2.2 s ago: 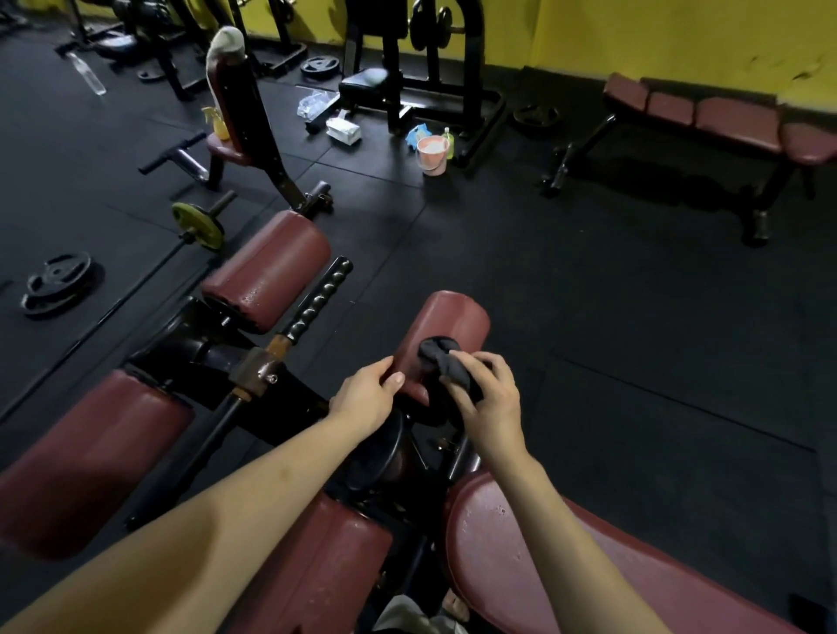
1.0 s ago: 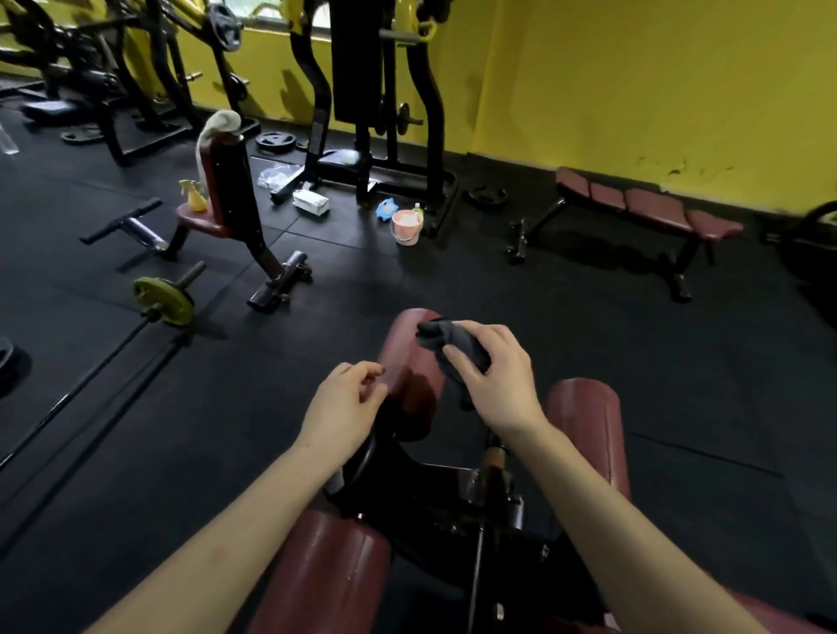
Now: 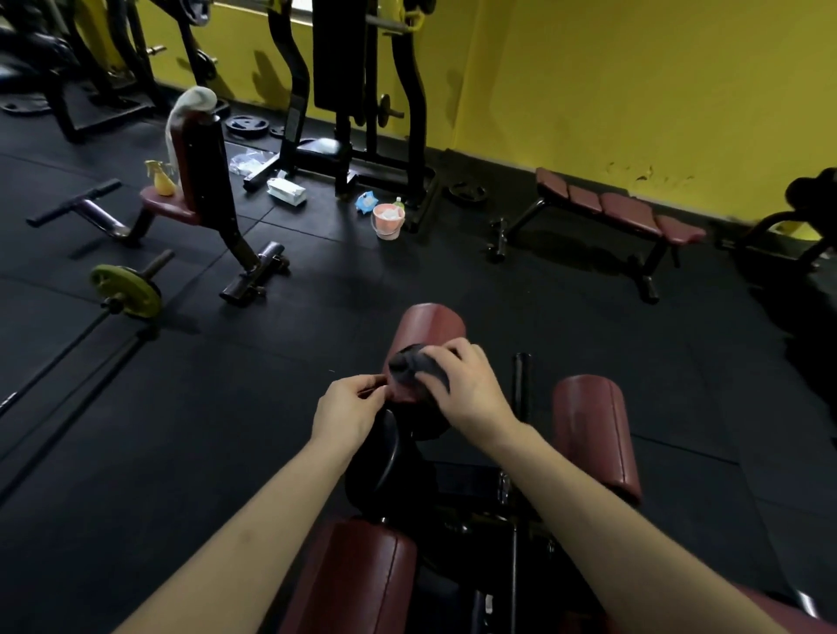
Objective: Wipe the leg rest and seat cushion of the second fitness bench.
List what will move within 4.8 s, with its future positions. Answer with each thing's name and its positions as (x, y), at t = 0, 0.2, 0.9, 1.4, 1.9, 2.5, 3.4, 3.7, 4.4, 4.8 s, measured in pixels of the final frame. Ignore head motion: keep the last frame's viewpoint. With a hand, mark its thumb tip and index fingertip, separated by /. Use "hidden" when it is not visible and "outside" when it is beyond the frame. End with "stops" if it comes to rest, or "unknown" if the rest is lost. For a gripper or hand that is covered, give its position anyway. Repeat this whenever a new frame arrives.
dark grey cleaning cloth: (417, 365) (425, 307) (419, 342) (420, 333) (431, 318) (421, 346) (431, 305) (412, 379) (429, 327) (422, 374)
left hand: (385, 387)/(389, 377) (388, 390)/(384, 378) (389, 382)/(387, 374) (385, 386)/(384, 376) (397, 380)/(383, 376) (394, 384)/(385, 377) (385, 386)/(380, 376) (394, 384)/(389, 382) (391, 388)/(386, 381) (402, 383)/(391, 371)
right hand: (422, 374)/(426, 355) (427, 309)/(434, 297) (419, 351)/(423, 332) (421, 343)/(423, 324) (432, 329)/(440, 307) (422, 355)/(430, 336) (432, 306)/(443, 295) (417, 392)/(422, 370) (433, 331)/(440, 317) (423, 387)/(432, 366)

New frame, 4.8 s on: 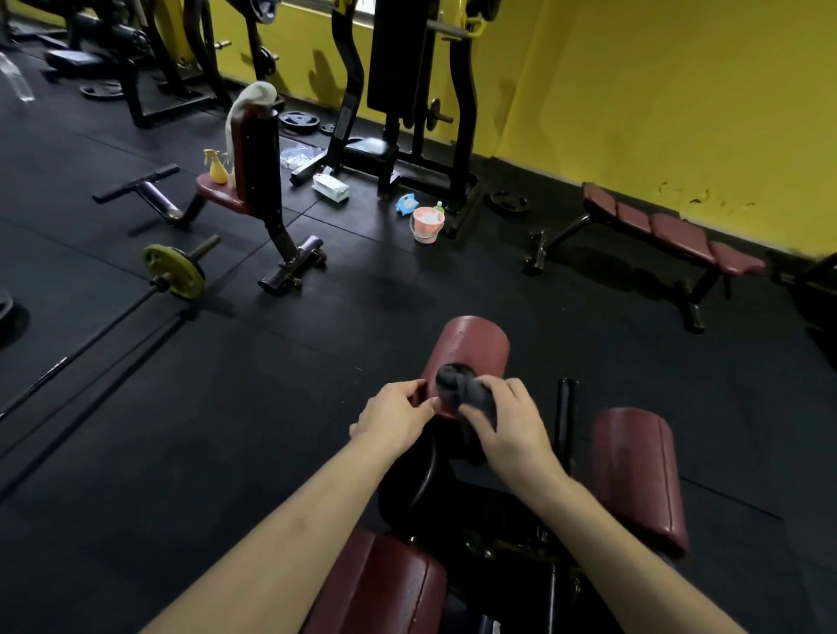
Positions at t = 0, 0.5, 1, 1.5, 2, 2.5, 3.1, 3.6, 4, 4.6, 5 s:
dark grey cleaning cloth: (464, 390) (457, 384) (468, 356) (475, 336) (485, 319) (490, 315) (491, 317) (479, 331) (481, 355) (493, 426) outside
left hand: (442, 397)/(430, 382) (443, 394)/(433, 380) (439, 391)/(428, 388) (441, 387)/(425, 373) (432, 391)/(425, 374) (416, 391)/(414, 384) (436, 388)/(422, 375) (440, 384)/(429, 371) (442, 391)/(427, 372) (425, 401)/(431, 393) (721, 632)/(702, 570)
right hand: (464, 404)/(475, 382) (463, 401)/(471, 378) (470, 368)/(477, 348) (477, 341)/(485, 325) (486, 325)/(495, 311) (490, 319)/(500, 309) (493, 322)/(501, 311) (482, 336)/(489, 323) (481, 362)/(485, 349) (493, 424)/(495, 409) outside

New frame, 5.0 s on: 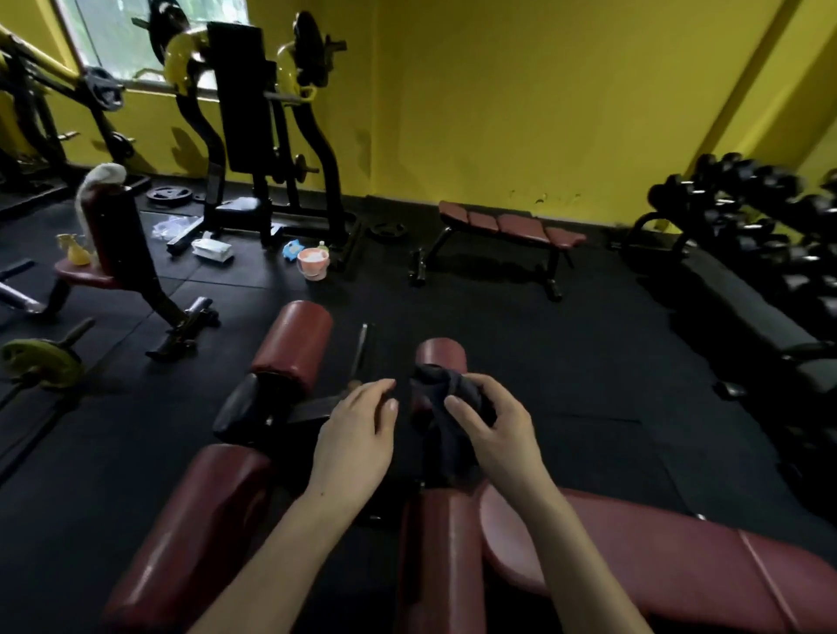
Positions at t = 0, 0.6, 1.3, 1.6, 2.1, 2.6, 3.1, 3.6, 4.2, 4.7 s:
dark grey cleaning cloth: (451, 403) (688, 548) (555, 482) (520, 498) (520, 508) (539, 511) (524, 496) (525, 512) (512, 560) (517, 567)
left hand: (390, 400)/(391, 379) (612, 530)/(602, 502) (529, 524)/(523, 516) (505, 538)/(500, 526) (501, 539)/(484, 518) (497, 539)/(485, 513) (498, 539)/(485, 512) (497, 546)/(485, 523) (483, 562)/(473, 538) (483, 554)/(476, 530)
right hand: (450, 396)/(452, 383) (691, 538)/(687, 528) (564, 480)/(562, 477) (528, 541)/(520, 521) (509, 514)/(504, 487) (524, 528)/(530, 498) (517, 505)/(514, 489) (524, 541)/(516, 503) (518, 587)/(504, 558) (521, 595)/(508, 565)

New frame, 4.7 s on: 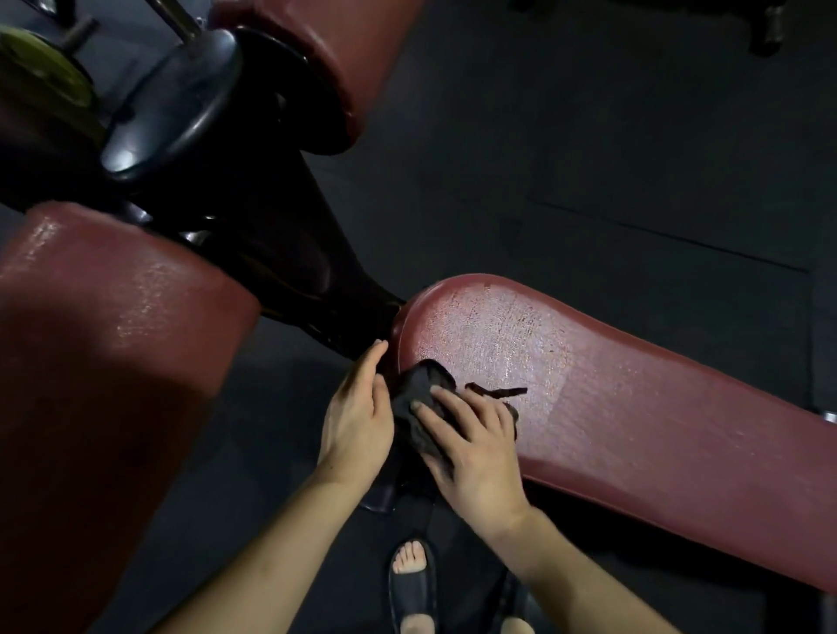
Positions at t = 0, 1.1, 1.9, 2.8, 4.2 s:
dark grey cleaning cloth: (437, 409) (551, 321) (647, 401) (543, 437) (591, 324)
left hand: (378, 376)/(382, 339) (450, 368)/(457, 334) (446, 400)/(451, 364) (421, 429)/(426, 382) (430, 378)/(438, 336)
right hand: (427, 447)/(420, 401) (554, 342)/(554, 317) (629, 407)/(645, 406) (541, 457)/(551, 433) (588, 335)/(594, 324)

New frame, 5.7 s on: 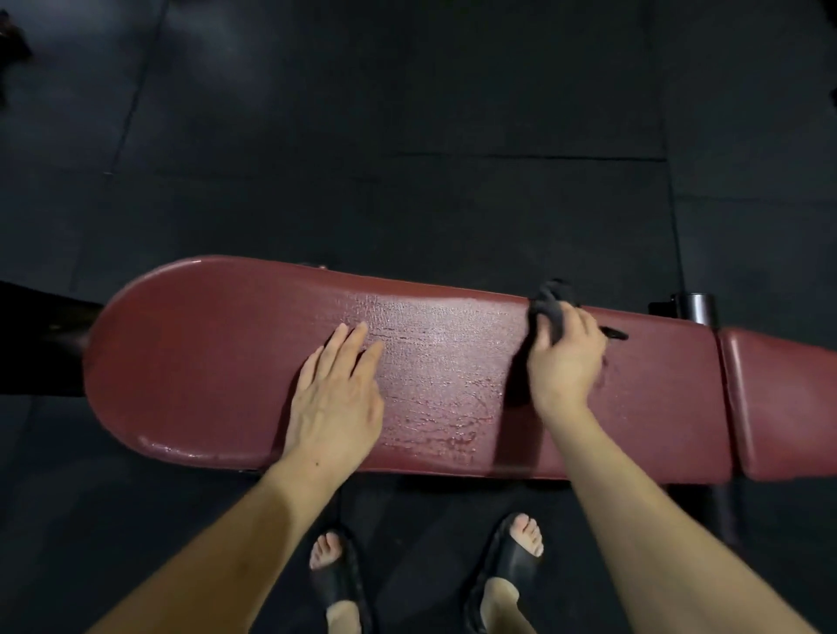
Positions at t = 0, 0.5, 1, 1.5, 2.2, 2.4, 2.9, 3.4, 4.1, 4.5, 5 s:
dark grey cleaning cloth: (555, 311) (634, 320) (532, 341) (464, 385) (468, 430) (569, 441) (594, 431) (563, 332) (699, 324) (610, 316) (712, 387)
left hand: (371, 382)/(375, 340) (423, 385)/(425, 348) (430, 398)/(431, 360) (395, 426)/(405, 388) (349, 465)/(364, 421) (369, 454)/(381, 412) (407, 437)/(417, 399) (466, 396)/(469, 361) (532, 363)/(534, 330) (535, 356)/(543, 326) (600, 383)/(604, 354)
right hand: (542, 321)/(549, 313) (624, 328)/(625, 318) (532, 357)/(534, 339) (450, 406)/(458, 380) (468, 448)/(472, 423) (555, 445)/(570, 435) (587, 438)/(598, 420) (562, 345)/(559, 332) (694, 331)/(694, 324) (606, 330)/(610, 314) (709, 398)/(718, 386)

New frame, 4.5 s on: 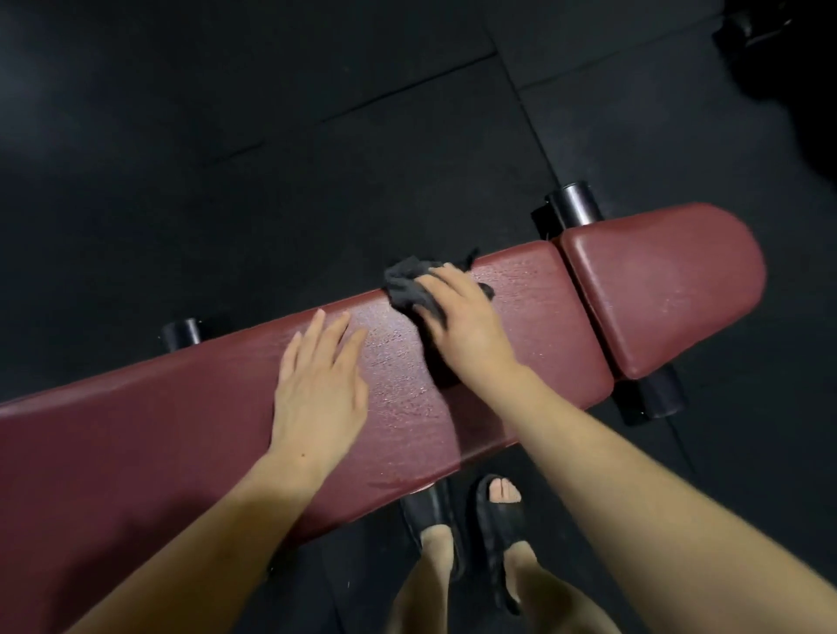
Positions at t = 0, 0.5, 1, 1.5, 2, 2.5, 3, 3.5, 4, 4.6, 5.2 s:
dark grey cleaning cloth: (421, 286) (562, 309) (551, 272) (427, 335) (368, 321) (413, 350) (490, 359) (559, 360) (544, 388) (431, 438) (721, 339)
left hand: (349, 371)/(352, 330) (432, 367)/(432, 329) (473, 381)/(466, 340) (399, 411)/(389, 368) (340, 417)/(331, 374) (348, 435)/(343, 390) (378, 445)/(377, 401) (392, 454)/(394, 413) (328, 515)/(327, 472) (302, 567)/(298, 515) (647, 428)/(632, 385)
right hand: (421, 304)/(422, 282) (561, 323)/(569, 304) (551, 290)/(556, 270) (431, 361)/(428, 337) (364, 340)/(364, 322) (407, 372)/(406, 350) (476, 378)/(480, 366) (544, 378)/(551, 364) (532, 407)/(543, 384) (446, 463)/(435, 436) (723, 348)/(711, 328)

